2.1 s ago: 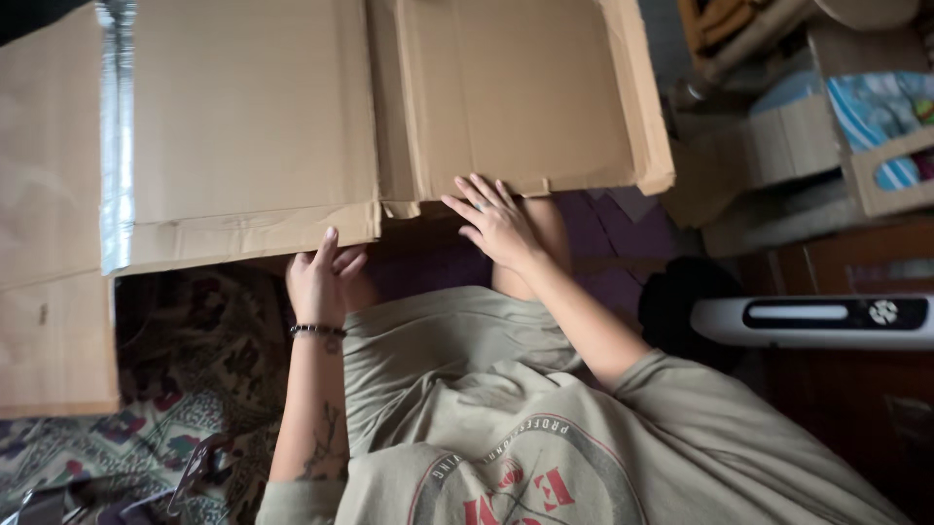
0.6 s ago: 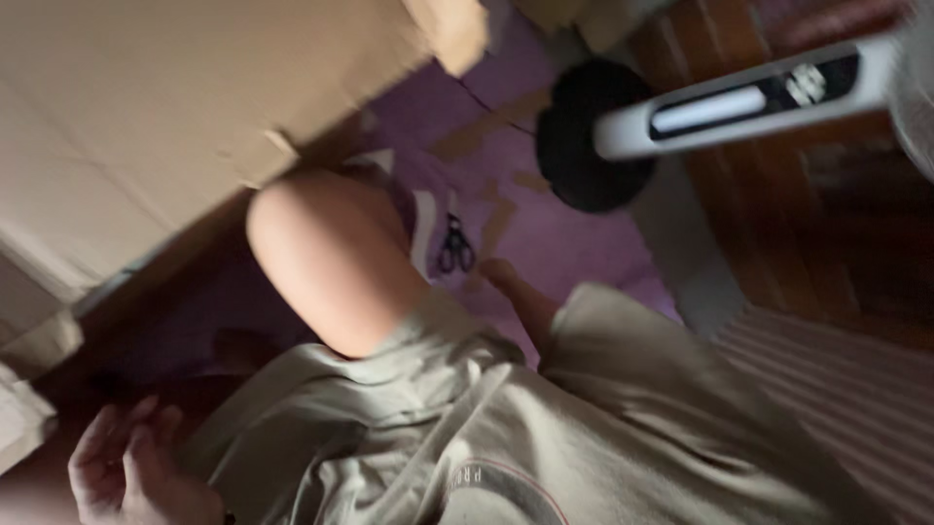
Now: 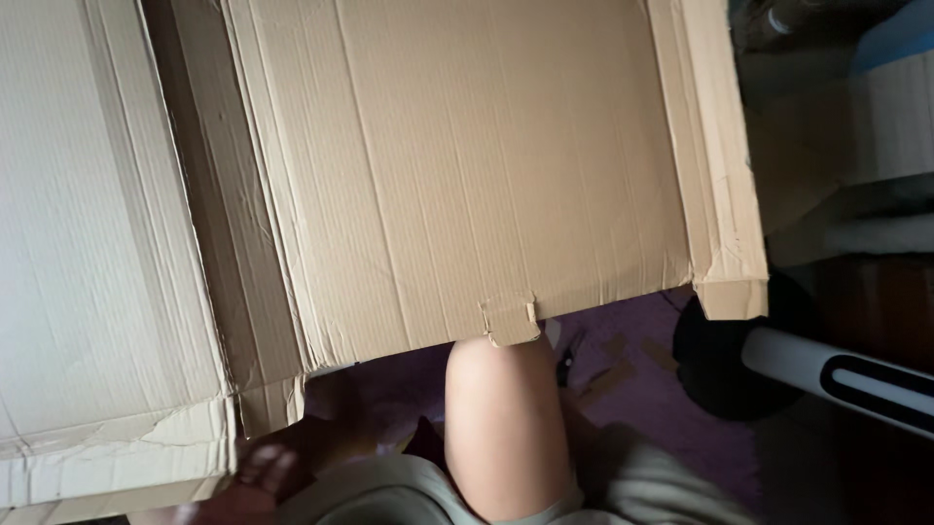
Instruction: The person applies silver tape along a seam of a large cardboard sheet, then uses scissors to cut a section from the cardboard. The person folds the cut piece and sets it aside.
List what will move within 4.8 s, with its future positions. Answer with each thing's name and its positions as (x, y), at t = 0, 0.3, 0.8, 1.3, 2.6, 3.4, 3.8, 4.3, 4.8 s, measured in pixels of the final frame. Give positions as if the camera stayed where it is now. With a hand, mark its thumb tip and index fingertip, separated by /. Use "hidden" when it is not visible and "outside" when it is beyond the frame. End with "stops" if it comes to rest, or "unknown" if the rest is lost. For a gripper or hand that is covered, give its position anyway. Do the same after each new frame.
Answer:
black-handled scissors: (569, 357) (622, 388) (837, 514) (349, 503) (312, 387) (304, 365) (302, 359) (294, 336) (298, 311)
large cardboard sheet with silver tape: (95, 248) (98, 249) (39, 198) (25, 238) (25, 227) (2, 213) (2, 216) (26, 210) (21, 203)
small cardboard panel with flap: (482, 168) (482, 168) (542, 131) (537, 179) (530, 168) (542, 157) (539, 161) (545, 140) (537, 128)
left hand: (195, 482)/(229, 434) (158, 464)/(191, 416) (230, 362)/(222, 330) (227, 409)/(220, 368) (224, 430)/(205, 372) (221, 426)/(242, 396) (215, 435)/(230, 393) (237, 402)/(241, 362) (244, 395)/(243, 355)
right hand: (479, 143)/(475, 154) (533, 229)/(522, 238) outside outside (300, 472)/(315, 462) (287, 442)/(297, 442) (282, 440)/(300, 436) (268, 390)/(290, 404) (276, 362)/(309, 375)

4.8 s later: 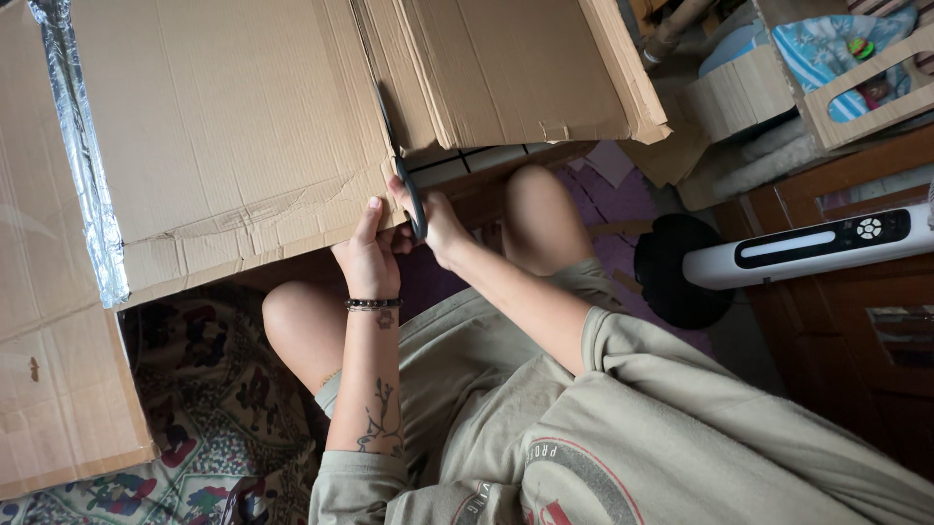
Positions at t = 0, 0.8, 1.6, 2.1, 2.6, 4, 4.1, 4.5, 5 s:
black-handled scissors: (398, 163) (400, 144) (394, 116) (400, 121) (444, 232) (425, 181) (426, 174) (408, 164) (372, 139)
large cardboard sheet with silver tape: (197, 153) (191, 149) (190, 145) (194, 149) (185, 153) (166, 174) (155, 175) (144, 188) (154, 177)
small cardboard panel with flap: (514, 70) (518, 66) (522, 67) (528, 71) (519, 69) (520, 75) (516, 72) (493, 80) (505, 72)
left hand: (376, 202)/(367, 194) (380, 203)/(368, 193) (381, 204)/(360, 190) (382, 206)/(361, 191) (381, 208)/(362, 195) (335, 228)/(374, 192) (332, 231)/(367, 201) (335, 244)/(358, 219) (339, 235)/(360, 225)
right hand: (395, 177)/(405, 208) (394, 163)/(406, 197) (388, 129)/(373, 142) (407, 142)/(377, 159) (462, 241)/(462, 281) (462, 167)/(431, 232) (462, 158)/(435, 225) (437, 137)/(418, 209) (383, 137)/(363, 191)

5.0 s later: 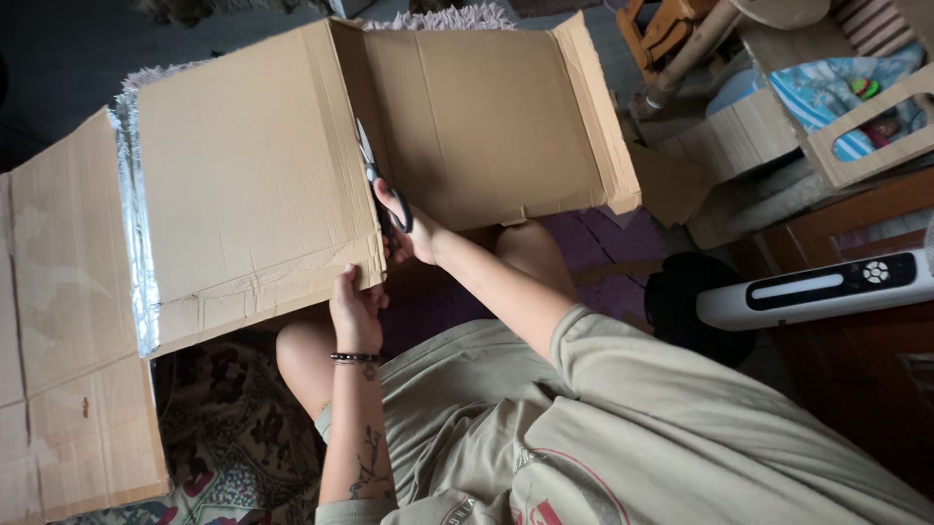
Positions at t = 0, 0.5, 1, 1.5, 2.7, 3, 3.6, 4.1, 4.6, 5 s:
black-handled scissors: (376, 184) (384, 182) (378, 182) (375, 179) (368, 164) (366, 167) (369, 168) (370, 165) (368, 167) (367, 156)
large cardboard sheet with silver tape: (197, 219) (194, 217) (191, 214) (191, 211) (192, 209) (188, 209) (185, 206) (188, 206) stops
right hand: (385, 181)/(369, 229) (402, 173)/(371, 223) (394, 186)/(357, 210) (384, 185)/(355, 203) (375, 165)/(337, 183) (370, 171)/(340, 193) (371, 167)/(368, 224) (374, 173)/(355, 202) (366, 172)/(359, 213) (369, 161)/(365, 209)

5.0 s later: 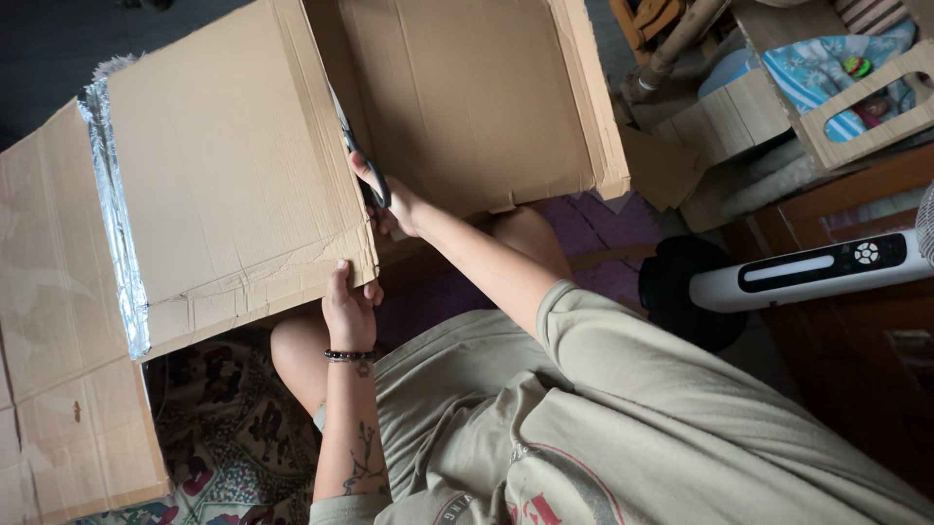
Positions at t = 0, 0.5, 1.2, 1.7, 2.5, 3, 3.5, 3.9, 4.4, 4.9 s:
black-handled scissors: (358, 150) (353, 147) (354, 147) (354, 148) (366, 167) (345, 134) (344, 145) (347, 145) (343, 135) (343, 134)
large cardboard sheet with silver tape: (178, 201) (178, 203) (177, 202) (170, 202) (165, 214) (176, 210) (165, 223) stops
left hand: (342, 266)/(356, 264) (340, 263)/(354, 265) (342, 264)/(356, 266) (335, 264)/(353, 264) (321, 266)/(338, 264) (334, 268)/(351, 268) stops
right hand: (359, 155)/(358, 205) (355, 153)/(353, 202) (350, 152)/(332, 186) (370, 157)/(340, 186) (391, 154)/(377, 220) (351, 134)/(354, 198) (345, 150)/(358, 201) (346, 155)/(337, 167) (345, 145)/(343, 180) (341, 137)/(328, 172)

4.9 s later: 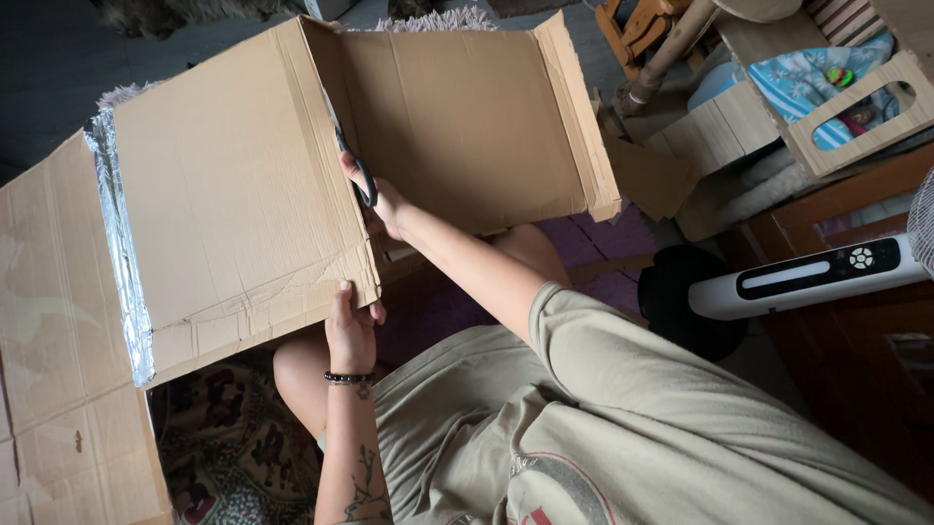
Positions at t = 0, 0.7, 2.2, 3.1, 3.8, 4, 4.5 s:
black-handled scissors: (349, 152) (351, 151) (350, 146) (352, 138) (344, 128) (341, 132) (348, 127)
right hand: (348, 155)/(334, 188) (347, 154)/(342, 199) (343, 153)/(366, 192) (344, 141)/(364, 190) (332, 127)/(353, 177) (330, 133)/(360, 175) (335, 121)/(345, 170)

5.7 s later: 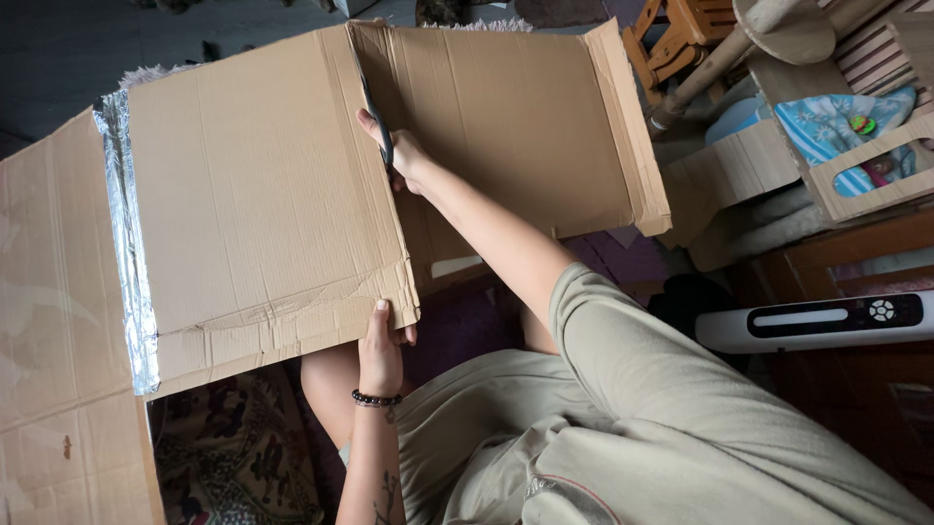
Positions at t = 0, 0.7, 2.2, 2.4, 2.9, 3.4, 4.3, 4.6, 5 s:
black-handled scissors: (375, 114) (374, 107) (371, 86) (375, 86) (497, 151) (632, 233) (667, 329) (658, 380) (639, 386)
large cardboard sheet with silver tape: (193, 236) (190, 239) (189, 243) (190, 249) (196, 258) (67, 357) (67, 357) (67, 357) (67, 344)
small cardboard panel with flap: (514, 139) (514, 139) (518, 136) (524, 150) (524, 150) (493, 152) (549, 224) (647, 214) (608, 269)
left hand: (380, 300)/(404, 306) (380, 303)/(404, 308) (386, 312)/(413, 321) (389, 323)/(416, 334) (402, 339)/(423, 325) (432, 376)/(430, 350) (151, 487)/(183, 447) outside/(125, 515) outside
right hand: (362, 115)/(371, 161) (360, 106)/(383, 153) (358, 80)/(382, 123) (360, 81)/(387, 117) (486, 185)/(507, 188) (608, 210)/(605, 219) (668, 309)/(665, 307) (655, 359)/(653, 362) (631, 364)/(624, 367)

